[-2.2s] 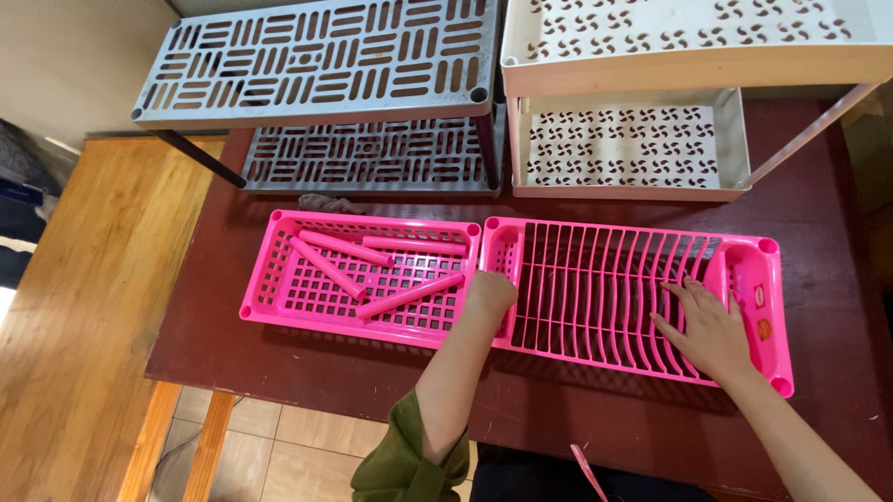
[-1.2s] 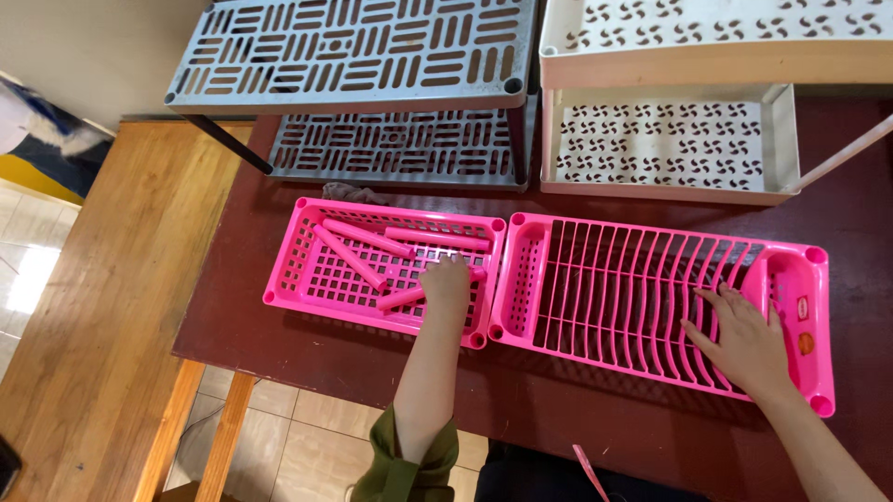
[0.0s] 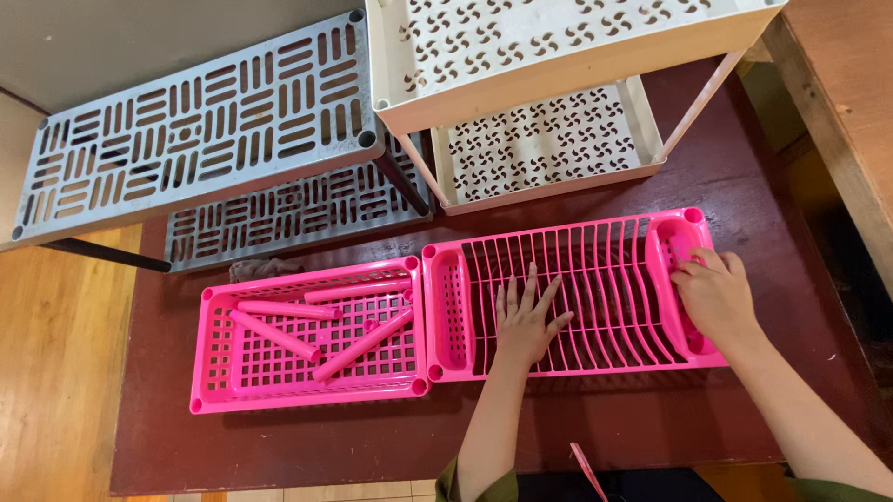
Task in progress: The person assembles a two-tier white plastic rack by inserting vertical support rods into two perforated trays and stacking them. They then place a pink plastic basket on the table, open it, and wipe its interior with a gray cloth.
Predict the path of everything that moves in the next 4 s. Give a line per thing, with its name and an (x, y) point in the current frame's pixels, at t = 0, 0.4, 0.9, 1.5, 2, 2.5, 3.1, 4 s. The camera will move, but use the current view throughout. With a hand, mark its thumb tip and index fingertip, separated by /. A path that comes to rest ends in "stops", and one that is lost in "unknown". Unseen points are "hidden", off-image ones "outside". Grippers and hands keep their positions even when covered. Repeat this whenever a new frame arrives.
small pink end cap: hidden (601, 259) hidden hidden (367, 298) stops
small pink end cap: hidden hidden hidden hidden hidden (465, 288) (352, 311) (352, 311)
left hand: (572, 315)/(558, 276) (578, 260)/(577, 256) (414, 250)/(430, 258) (417, 271)/(384, 253) (455, 289)/(436, 249) (473, 285)/(478, 275) (416, 328)/(379, 299) (316, 260)/(305, 249)
right hand: (683, 283)/(675, 273) (608, 273)/(617, 252) (596, 290)/(597, 259) (720, 296)/(721, 293) (718, 279)/(725, 280) (509, 315)/(497, 286) (528, 322)/(520, 272) (407, 304)/(394, 265)

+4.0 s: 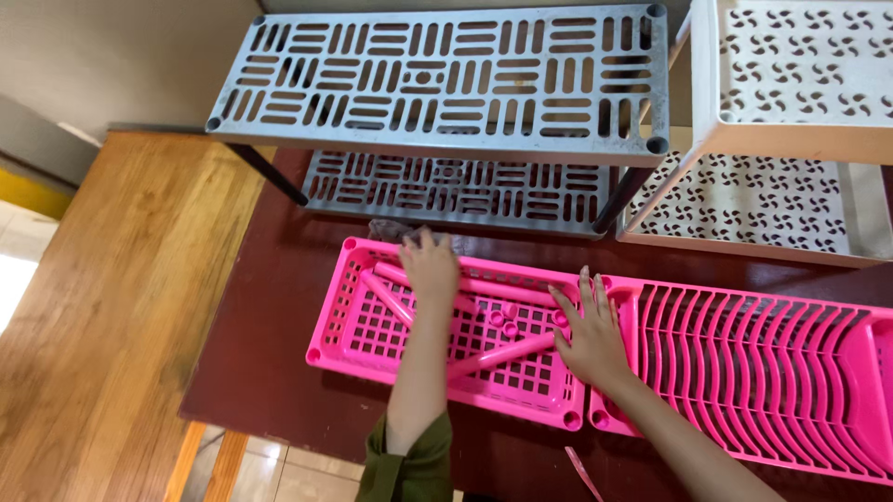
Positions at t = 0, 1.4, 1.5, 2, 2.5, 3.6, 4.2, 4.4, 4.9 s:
gray cloth: (407, 233) (409, 241) (407, 241) (431, 237) (576, 302) (622, 309) (620, 322) (621, 320) (630, 379)
left hand: (453, 252)/(443, 237) (427, 256)/(422, 248) (428, 256)/(421, 252) (465, 236)/(454, 220) (574, 276)/(584, 272) (606, 340)/(596, 293) (606, 346)/(594, 299) (609, 344)/(592, 298) (619, 336)/(593, 296)
right hand: (554, 329)/(553, 286) (559, 334)/(563, 296) (557, 334)/(562, 296) (559, 333)/(561, 290) (579, 329)/(597, 285) (619, 336)/(616, 327) (608, 344)/(597, 329) (611, 352)/(597, 333) (610, 397)/(591, 372)

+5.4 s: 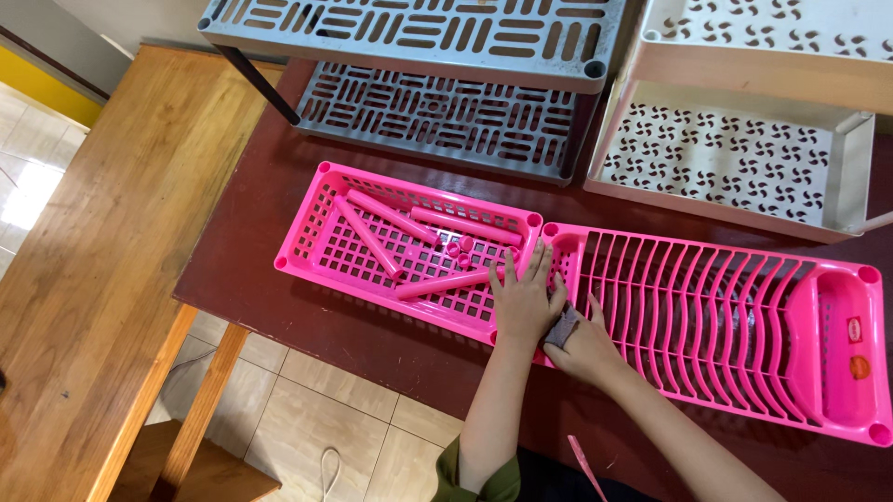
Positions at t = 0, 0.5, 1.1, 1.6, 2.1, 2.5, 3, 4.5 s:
gray cloth: (562, 328) (682, 273) (627, 294) (622, 299) (621, 295) (627, 311) (623, 311) (647, 315)
left hand: (557, 280)/(547, 244) (565, 277)/(550, 241) (594, 285)/(601, 251) (588, 286)/(601, 256) (584, 287)/(604, 257) (602, 292)/(605, 256) stops
right hand: (548, 345)/(539, 324) (658, 294)/(656, 283) (629, 338)/(630, 301) (638, 341)/(627, 311) (643, 331)/(630, 301) (655, 350)/(638, 311) (644, 345)/(634, 319) (666, 356)/(657, 322)

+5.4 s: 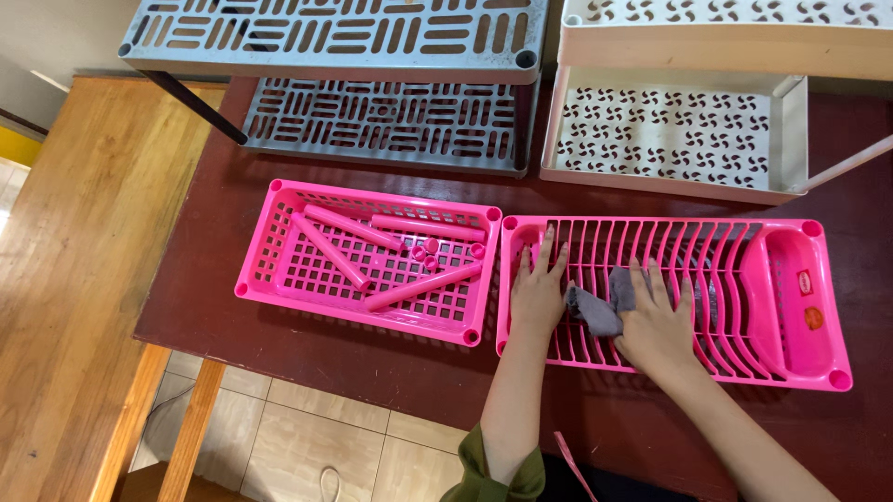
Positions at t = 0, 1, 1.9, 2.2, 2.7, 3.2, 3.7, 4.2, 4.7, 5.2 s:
gray cloth: (607, 301) (656, 258) (631, 295) (631, 298) (665, 282) (700, 265) (690, 289) (689, 290) (688, 305) (692, 307)
left hand: (572, 282)/(565, 243) (575, 277)/(566, 241) (573, 279)/(567, 245) (570, 280)/(564, 247) (568, 283)/(561, 248) (565, 284)/(558, 250) (571, 285)/(562, 249) (597, 299)/(558, 251) (596, 293)/(558, 249) (600, 292)/(560, 247)
right hand: (625, 341)/(623, 311) (641, 297)/(662, 287) (652, 320)/(652, 302) (651, 332)/(648, 311) (675, 314)/(645, 277) (695, 311)/(686, 269) (673, 324)/(669, 288) (651, 319)/(668, 292) (675, 339)/(667, 304) (669, 338)/(669, 289)

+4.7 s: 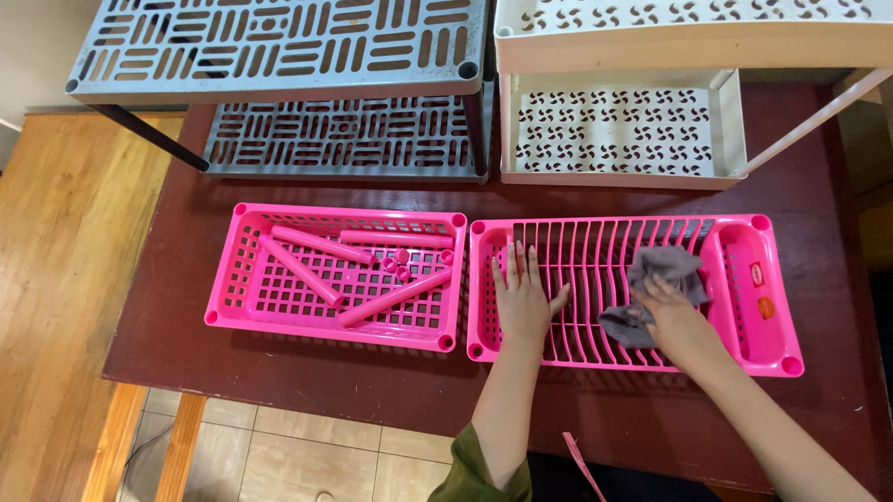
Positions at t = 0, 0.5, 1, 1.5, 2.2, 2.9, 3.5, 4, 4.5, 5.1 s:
gray cloth: (656, 290) (659, 292) (652, 305) (628, 256) (632, 269) (599, 251) (598, 270) (600, 297) (596, 266) (603, 303)
left hand: (569, 286)/(528, 247) (571, 285)/(530, 245) (576, 291)/(532, 244) (577, 290)/(532, 245) (578, 291)/(533, 246) (575, 288)/(532, 246) (568, 294)/(529, 248) (560, 307)/(531, 251) (569, 300)/(531, 250) (569, 290)/(533, 249)
right hand: (647, 324)/(636, 291) (641, 323)/(636, 276) (657, 310)/(650, 261) (608, 279)/(609, 257) (627, 257)/(642, 255) (611, 252)/(623, 244) (610, 281)/(624, 270) (613, 304)/(621, 297) (615, 267)/(630, 255) (627, 318)/(628, 315)

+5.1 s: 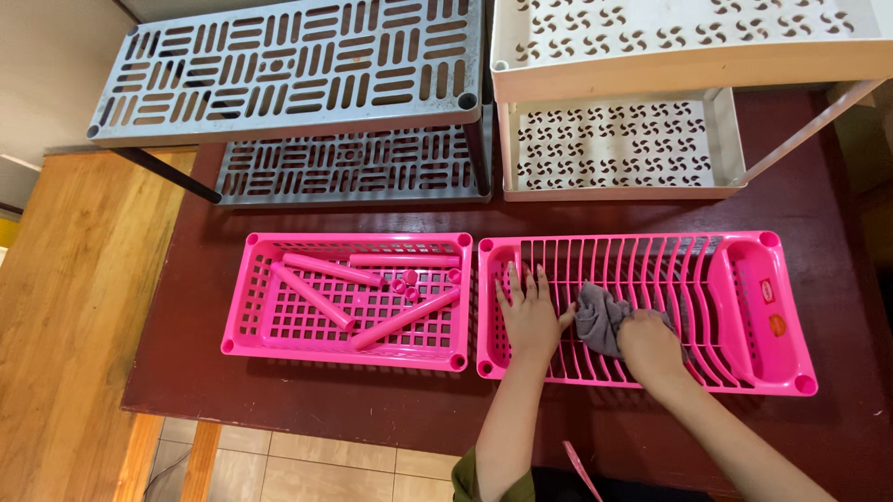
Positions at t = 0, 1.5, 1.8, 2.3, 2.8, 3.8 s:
gray cloth: (608, 318) (660, 299) (663, 326) (634, 288) (632, 297) (638, 302)
right hand: (633, 332)/(634, 329) (684, 320)/(679, 303) (673, 342)/(679, 327) (638, 300)/(650, 274) (621, 319)/(631, 292) (622, 320)/(635, 296)

